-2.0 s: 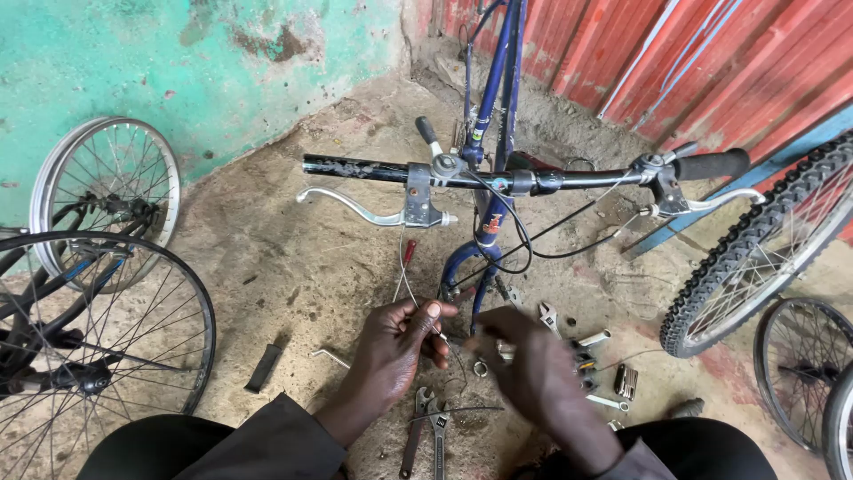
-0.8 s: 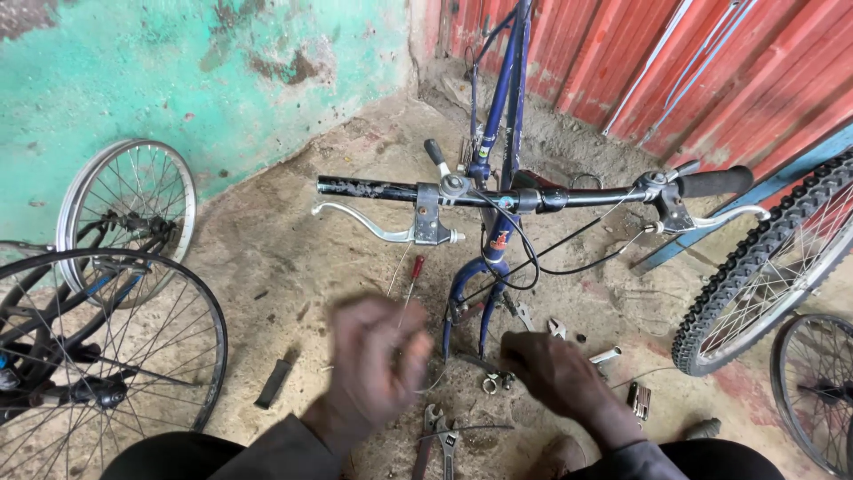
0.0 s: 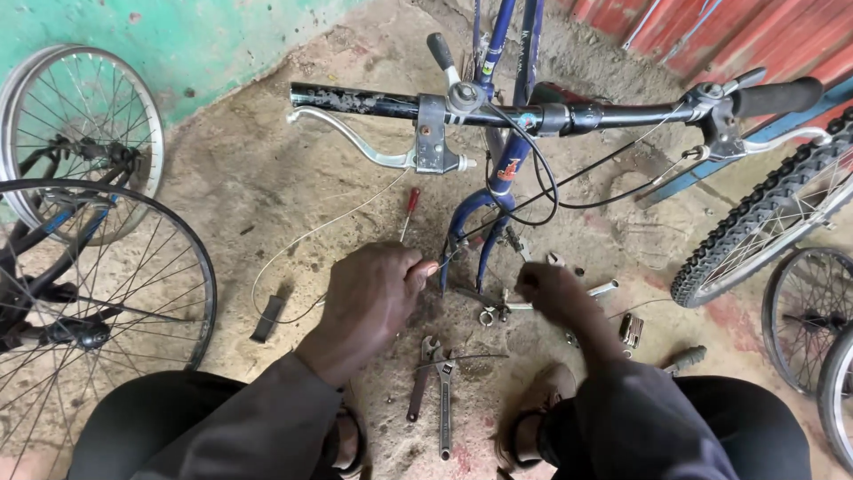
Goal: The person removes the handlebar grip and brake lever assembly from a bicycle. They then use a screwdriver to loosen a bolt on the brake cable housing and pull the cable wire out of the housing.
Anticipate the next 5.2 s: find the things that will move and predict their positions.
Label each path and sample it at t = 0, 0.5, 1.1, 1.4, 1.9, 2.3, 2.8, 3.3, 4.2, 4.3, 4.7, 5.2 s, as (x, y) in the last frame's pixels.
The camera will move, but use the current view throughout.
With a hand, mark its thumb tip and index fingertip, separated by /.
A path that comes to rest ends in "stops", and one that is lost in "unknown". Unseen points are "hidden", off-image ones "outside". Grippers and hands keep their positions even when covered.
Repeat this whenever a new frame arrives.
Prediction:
thin steel brake cable wire: (256, 287) (297, 268) (285, 278) (293, 285) (284, 253) (281, 250) (287, 244) (284, 251) (305, 258) (303, 259) (308, 256) (316, 255)
small metal cable ferrule: hidden hidden (522, 260) (494, 254) (504, 251) (499, 256) (496, 252) (493, 248) hidden hidden hidden hidden
left hand: (431, 272)/(409, 295) (444, 281)/(423, 292) (445, 272)/(449, 301) (459, 279)/(466, 283) (474, 244)/(476, 256) (481, 250)/(478, 260) (481, 245)/(488, 249) (479, 252)/(490, 253) (484, 237)/(479, 264) (481, 235)/(481, 259) (485, 243)/(483, 266) (489, 246)/(488, 268)
right hand: (516, 297)/(516, 292) (451, 338)/(450, 336) (528, 274)/(524, 236) (494, 255)/(497, 252) (503, 264)/(512, 250) (501, 258)/(512, 250) (509, 260)/(502, 277) (504, 257)/(503, 249) (503, 257)/(486, 273) (502, 257)/(486, 271) (502, 257)/(487, 272) (506, 264)/(486, 281)

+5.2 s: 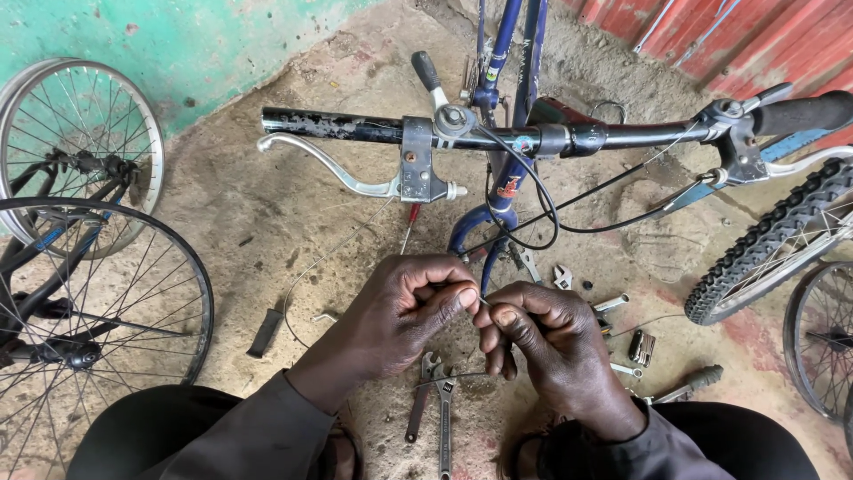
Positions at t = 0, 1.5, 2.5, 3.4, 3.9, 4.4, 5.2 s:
thin steel brake cable wire: (287, 300) (275, 267) (241, 284) (294, 290) (302, 294) (299, 291) (258, 306)
left hand: (479, 292)/(478, 315) (474, 306)/(481, 304) (474, 302)/(484, 301) (485, 302)/(478, 318) (491, 304)/(465, 323) (488, 299)/(470, 316) (473, 297)/(483, 297)
right hand: (499, 309)/(478, 324) (503, 293)/(502, 306) (500, 301)/(492, 323) (507, 316)/(488, 333) (515, 320)/(494, 337) (509, 313)/(497, 328) (510, 287)/(511, 289)

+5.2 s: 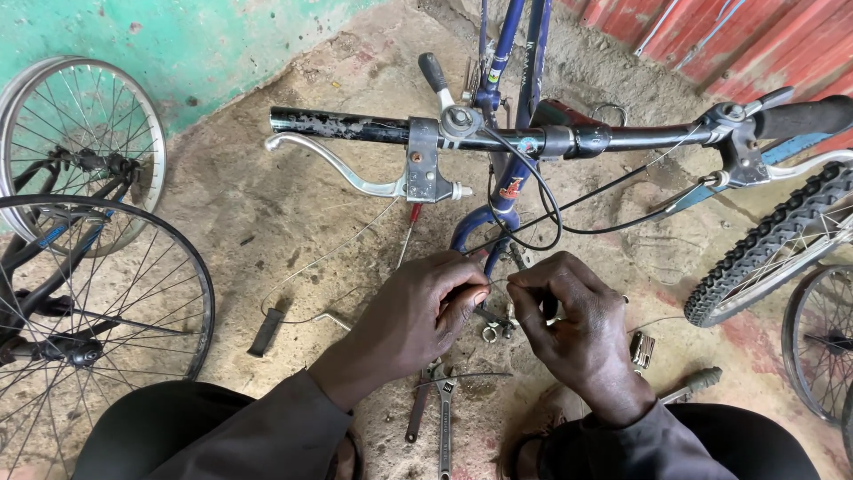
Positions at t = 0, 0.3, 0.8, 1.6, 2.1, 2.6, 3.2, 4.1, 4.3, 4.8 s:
thin steel brake cable wire: (264, 304) (284, 285) (264, 305) (290, 318) (288, 314) (291, 319) (312, 322) (348, 330) (346, 329) (328, 314)
left hand: (477, 297)/(486, 297) (474, 290)/(482, 286) (474, 284)/(484, 279) (484, 282)/(490, 302) (480, 287)/(487, 297) (490, 285)/(491, 300) (489, 284)/(498, 295) (495, 305)/(500, 325) (486, 303)/(491, 324) (490, 294)/(495, 310)
right hand: (514, 287)/(515, 289) (528, 274)/(530, 279) (512, 283)/(519, 267) (523, 274)/(510, 284) (521, 277)/(501, 290) (519, 277)/(504, 287) (523, 267)/(505, 264) (501, 272)/(509, 282) (492, 274)/(501, 275) (510, 270)/(503, 284)

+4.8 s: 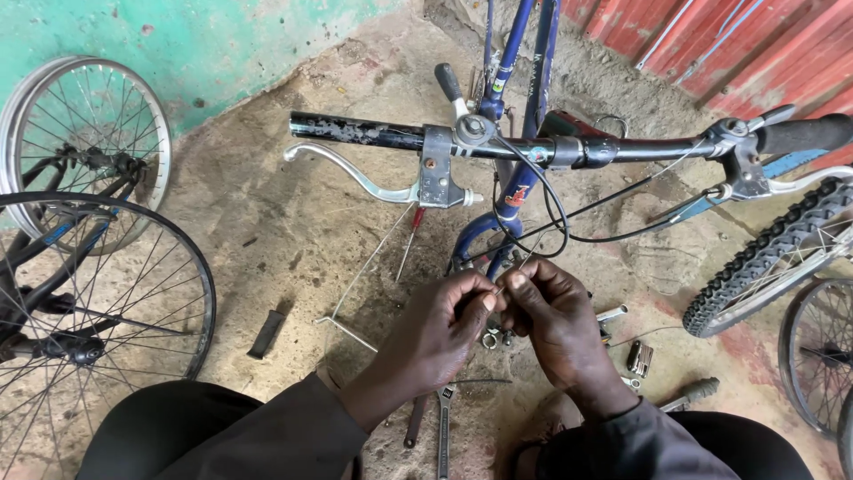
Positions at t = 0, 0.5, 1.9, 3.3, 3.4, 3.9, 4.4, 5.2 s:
thin steel brake cable wire: (333, 316) (344, 324) (358, 321) (343, 309) (345, 311) (484, 299) (493, 307) (498, 320)
left hand: (494, 299)/(499, 315) (488, 310)/(496, 305) (486, 314)/(493, 334) (462, 331)/(483, 324) (468, 321)/(484, 326) (450, 320)/(481, 309) (460, 311)/(481, 324) (492, 313)/(487, 342)
right hand: (514, 276)/(506, 289) (529, 261)/(524, 275) (492, 280)/(497, 301) (504, 290)/(501, 301) (497, 300)/(495, 303) (496, 302)/(493, 299) (507, 307)/(500, 315) (516, 317)/(503, 323)

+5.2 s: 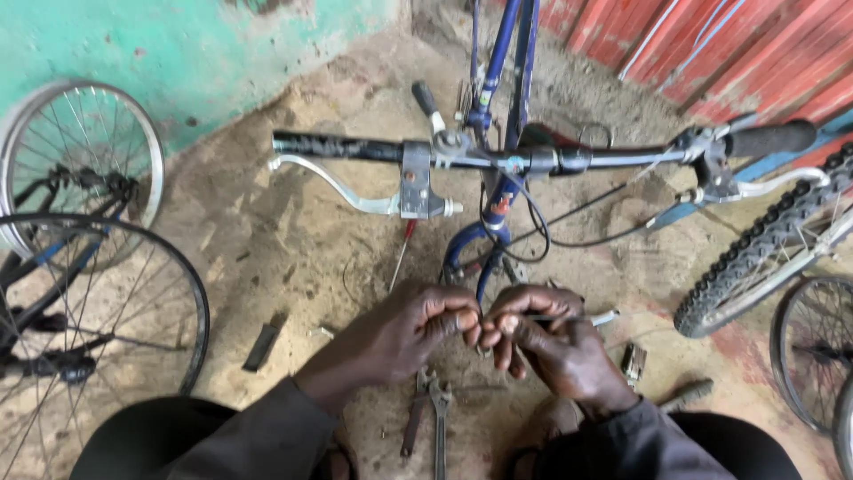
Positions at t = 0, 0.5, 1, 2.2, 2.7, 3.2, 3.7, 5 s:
thin steel brake cable wire: (482, 317) (485, 296) (483, 300) (487, 298) (485, 318) (491, 289) (497, 299) (499, 284)
left hand: (476, 311)/(472, 339) (476, 298)/(484, 322) (476, 293)/(477, 320) (479, 299)/(476, 304) (481, 307)/(482, 315) (480, 295)/(483, 318) (487, 298)/(477, 322) (488, 286)/(496, 308)
right hand: (500, 314)/(488, 321) (498, 301)/(495, 300) (498, 297)/(500, 310) (505, 296)/(502, 309) (505, 308)/(494, 321) (512, 278)/(502, 293) (515, 280)/(510, 300) (538, 262)/(501, 271)

